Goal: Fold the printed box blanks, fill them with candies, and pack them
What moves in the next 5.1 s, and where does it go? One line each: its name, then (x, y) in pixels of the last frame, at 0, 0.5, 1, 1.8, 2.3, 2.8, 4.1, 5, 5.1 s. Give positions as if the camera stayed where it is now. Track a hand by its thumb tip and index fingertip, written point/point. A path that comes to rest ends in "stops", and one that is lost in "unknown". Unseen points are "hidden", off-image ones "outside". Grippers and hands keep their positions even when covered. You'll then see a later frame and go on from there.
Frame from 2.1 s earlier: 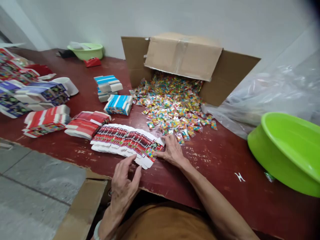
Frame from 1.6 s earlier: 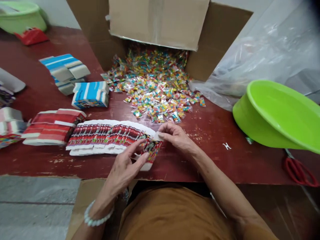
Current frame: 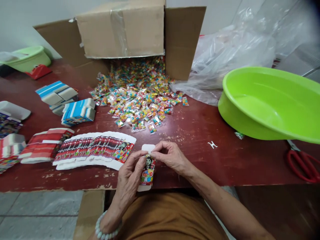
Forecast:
red printed candy box: (147, 169) (142, 175) (138, 172) (139, 175) (140, 188) (121, 193) (129, 184) (123, 189) (121, 193)
small clear candy packet: (151, 128) (151, 128) (151, 128) (151, 128) (151, 128) (138, 156) hidden hidden hidden
left hand: (145, 158)/(146, 154) (140, 154)/(150, 155) (135, 154)/(150, 164) (136, 155)/(151, 170) (138, 177)/(142, 168) (125, 203)/(130, 193) (132, 169)/(144, 175) (124, 165)/(134, 160) (119, 161)/(137, 161)
right hand: (149, 154)/(153, 153) (145, 158)/(146, 161) (140, 155)/(142, 157) (143, 159)/(141, 161) (149, 139)/(144, 129) (138, 153)/(135, 147) (130, 167)/(132, 162) (127, 174)/(126, 174) (128, 178)/(125, 178)

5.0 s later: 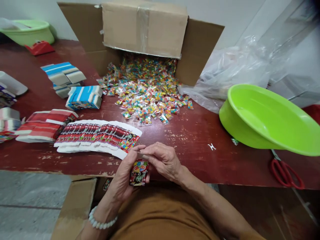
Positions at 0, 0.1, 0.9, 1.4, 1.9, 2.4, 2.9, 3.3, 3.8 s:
red printed candy box: (139, 171) (138, 174) (136, 172) (90, 199) hidden hidden hidden hidden hidden
red printed candy box: (128, 142) (128, 142) (128, 142) (128, 143) (129, 153) (140, 165) (143, 164) (149, 158) (154, 174)
left hand: (138, 151)/(144, 149) (134, 147)/(147, 150) (137, 150)/(146, 145) (88, 184)/(87, 175) (119, 153)/(117, 140) (150, 167)/(155, 164) (159, 162)/(155, 161) (153, 158)/(140, 146) (150, 166)/(152, 164)
right hand: (142, 159)/(140, 159) (144, 162)/(139, 163) (138, 162)/(140, 163) (135, 140)/(138, 130) (137, 136)/(140, 136) (145, 146)/(145, 144) (151, 156)/(147, 141) (151, 147)/(152, 140) (156, 159)/(159, 155)

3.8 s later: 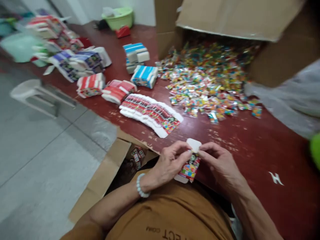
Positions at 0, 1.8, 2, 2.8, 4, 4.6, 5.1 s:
red printed candy box: (190, 164) (156, 172) (152, 172) (142, 171) (156, 159) (170, 158) (186, 141)
small clear candy packet: (214, 118) (214, 118) (214, 118) (214, 118) (214, 118) (204, 119) (183, 137)
left hand: (191, 154)/(192, 153) (159, 151)/(174, 163) (157, 149)/(169, 160) (146, 151)/(158, 160) (161, 159)/(160, 153) (169, 167)/(172, 160) (184, 152)/(186, 138)
right hand: (196, 151)/(198, 148) (168, 161)/(166, 161) (164, 165)/(158, 158) (156, 167)/(150, 158) (161, 154)/(163, 138) (206, 119)/(207, 121) (191, 138)/(185, 136)

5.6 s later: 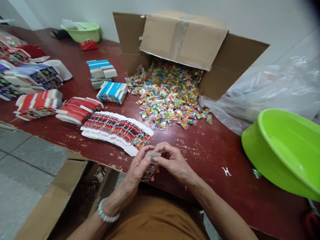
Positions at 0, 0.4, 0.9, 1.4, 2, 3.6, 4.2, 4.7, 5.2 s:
red printed candy box: (150, 168) (148, 167) (149, 170) (147, 170) (142, 170) hidden hidden hidden hidden
red printed candy box: (142, 139) (142, 139) (142, 139) (142, 139) (142, 139) (143, 146) (135, 165) (143, 158) (145, 152)
left hand: (153, 154)/(154, 148) (147, 146)/(158, 147) (151, 150)/(160, 149) (151, 149)/(159, 151) (143, 144)/(152, 152) (141, 153)/(135, 145) (148, 169)/(150, 167) (153, 156)/(154, 155) (146, 151)/(137, 137)
right hand: (153, 158)/(152, 154) (152, 155)/(154, 157) (149, 156)/(155, 157) (151, 159)/(152, 161) (144, 163)/(140, 158) (145, 141)/(150, 140) (145, 154)/(144, 155) (148, 150)/(149, 143) (149, 145)/(153, 133)

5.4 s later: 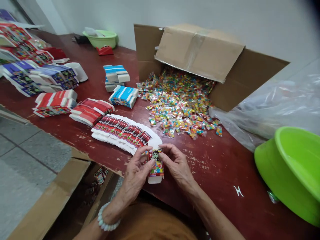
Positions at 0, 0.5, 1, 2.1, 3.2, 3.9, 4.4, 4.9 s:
red printed candy box: (155, 164) (155, 170) (153, 169) (128, 216) (148, 175) (145, 180) (93, 185) hidden
left hand: (158, 159)/(152, 149) (158, 155)/(151, 147) (155, 149)/(164, 162) (127, 221)/(131, 206) (151, 160)/(152, 160) (147, 154)/(156, 155) (96, 171)/(92, 164) (145, 155)/(144, 143)
right hand: (159, 153)/(159, 149) (161, 154)/(162, 156) (158, 153)/(158, 155) (171, 141)/(170, 138) (151, 163)/(149, 160) (151, 165)/(150, 170) (152, 153)/(160, 142) (161, 146)/(164, 150)

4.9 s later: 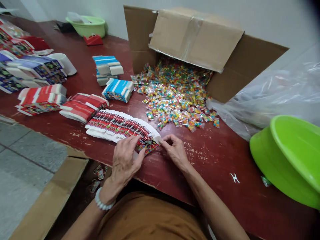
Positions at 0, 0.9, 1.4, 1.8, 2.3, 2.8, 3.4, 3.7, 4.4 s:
red printed candy box: (149, 145) (148, 160) (152, 157) (154, 164) (162, 168) (159, 156) (162, 167) (161, 167) (159, 164)
left hand: (144, 150)/(142, 138) (165, 168)/(161, 162) (161, 166)/(161, 164) (163, 171)/(167, 161) (174, 186)/(174, 169) (172, 162)/(167, 156) (162, 157)/(156, 154) (163, 153)/(155, 152) (157, 147)/(163, 147)
right hand: (160, 140)/(163, 144) (156, 154)/(158, 142) (157, 157)/(157, 150) (164, 158)/(164, 160) (173, 174)/(159, 160) (166, 151)/(163, 153) (164, 152)/(166, 153) (164, 155)/(165, 149) (164, 151)/(164, 152)

